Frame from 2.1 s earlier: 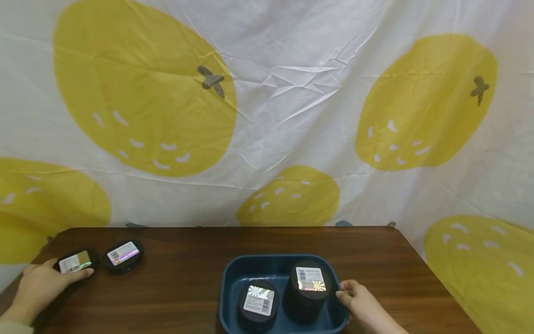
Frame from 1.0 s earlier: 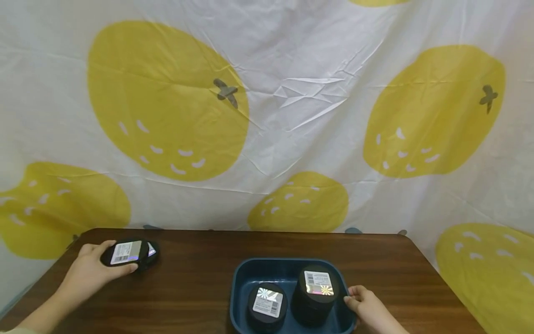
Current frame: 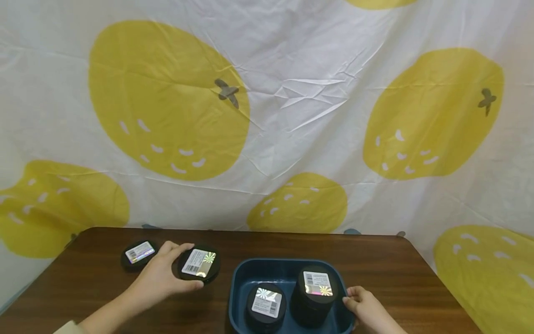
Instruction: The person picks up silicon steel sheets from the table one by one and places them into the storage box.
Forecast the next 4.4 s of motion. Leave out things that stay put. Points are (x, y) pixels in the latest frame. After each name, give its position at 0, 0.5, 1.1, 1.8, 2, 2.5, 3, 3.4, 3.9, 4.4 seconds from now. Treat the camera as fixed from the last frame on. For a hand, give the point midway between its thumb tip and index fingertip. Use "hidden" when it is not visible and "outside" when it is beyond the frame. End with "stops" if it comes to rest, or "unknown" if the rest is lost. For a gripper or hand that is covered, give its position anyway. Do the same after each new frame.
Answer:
black round disc with barcode label: (198, 264) (233, 278) (260, 292) (268, 298) stops
left hand: (202, 256) (233, 269) (257, 283) (264, 290) (263, 291) (262, 291) (262, 291) (264, 282) (256, 277) (240, 271)

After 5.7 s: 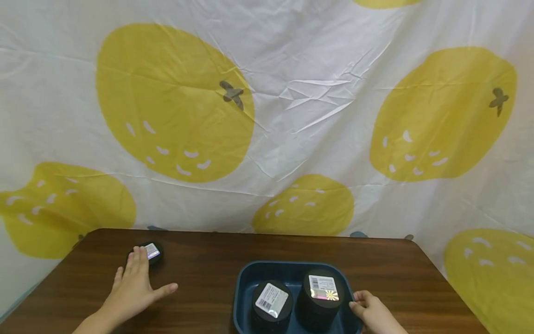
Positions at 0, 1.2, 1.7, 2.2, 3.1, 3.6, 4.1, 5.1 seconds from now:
black round disc with barcode label: (148, 253) (145, 254) (146, 256) (146, 258) (181, 263) (215, 267) (241, 276) hidden
left hand: (164, 258) (145, 247) (150, 251) (151, 252) (186, 255) (218, 260) (242, 269) unknown

